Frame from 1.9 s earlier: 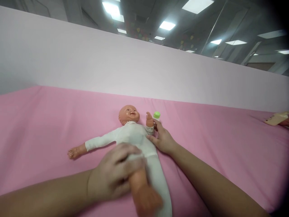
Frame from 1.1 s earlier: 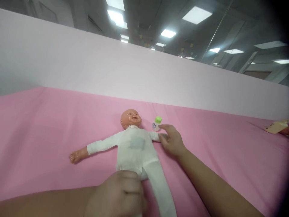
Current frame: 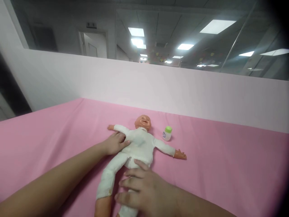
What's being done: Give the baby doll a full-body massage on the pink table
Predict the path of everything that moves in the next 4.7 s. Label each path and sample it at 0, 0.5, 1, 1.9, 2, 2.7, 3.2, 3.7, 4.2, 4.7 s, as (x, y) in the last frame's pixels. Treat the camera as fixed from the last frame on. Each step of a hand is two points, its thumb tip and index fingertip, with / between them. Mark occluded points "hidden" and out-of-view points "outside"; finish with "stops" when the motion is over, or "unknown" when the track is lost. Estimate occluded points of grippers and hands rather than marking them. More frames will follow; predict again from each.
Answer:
left hand: (130, 140)/(127, 139) (122, 133)/(120, 127) (133, 141)/(135, 127) (124, 120)/(125, 125) (122, 119)/(124, 124) (141, 136)/(144, 130) (123, 119)/(124, 122) (120, 117)/(121, 118) (140, 135)/(143, 128) (121, 122)/(120, 122)
right hand: outside/(118, 197) outside unknown

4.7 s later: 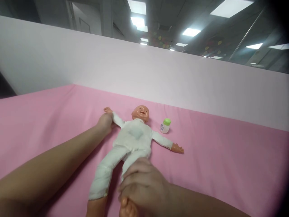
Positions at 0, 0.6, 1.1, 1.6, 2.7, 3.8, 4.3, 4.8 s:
left hand: (115, 113)/(115, 113) (133, 128)/(136, 118) (134, 125)/(135, 118) (113, 107)/(114, 112) (128, 119)/(128, 115) (133, 126)/(137, 118) (118, 113)/(116, 114) (120, 114)/(117, 115)
right hand: outside/(121, 199) (128, 198)/(126, 191) (129, 175)/(129, 158) outside (137, 182)/(139, 160) (139, 158)/(139, 141) (136, 192)/(138, 167) (127, 212)/(121, 194)

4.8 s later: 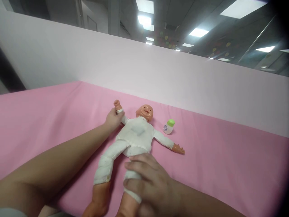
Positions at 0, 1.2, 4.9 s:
baby doll with white cloth body: (136, 137) (137, 137) (144, 133)
left hand: (124, 112)/(121, 112) (116, 108)/(112, 106) (145, 126)/(141, 112)
right hand: (131, 203)/(126, 186) (129, 213)/(123, 192) (153, 136)/(152, 135)

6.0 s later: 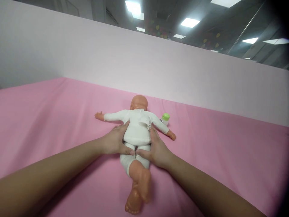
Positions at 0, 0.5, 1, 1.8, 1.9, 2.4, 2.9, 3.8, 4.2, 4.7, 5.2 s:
baby doll with white cloth body: (137, 131) (137, 130) (137, 130) (138, 135) (138, 135) (137, 136) (138, 142) (136, 151) (136, 149) stops
left hand: (135, 152)/(137, 121) (128, 150)/(129, 117) (134, 145)/(135, 135) (137, 150)/(137, 149) (138, 151)/(138, 149) (137, 145)/(138, 145) (137, 144)/(140, 141) (136, 145)/(138, 147) (136, 145)/(139, 137) (136, 145)/(140, 134) (136, 145)/(141, 130)

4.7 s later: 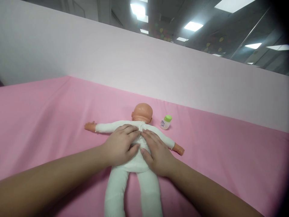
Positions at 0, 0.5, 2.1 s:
left hand: (138, 145)/(142, 134) (138, 145)/(143, 130) (138, 138)/(135, 127)

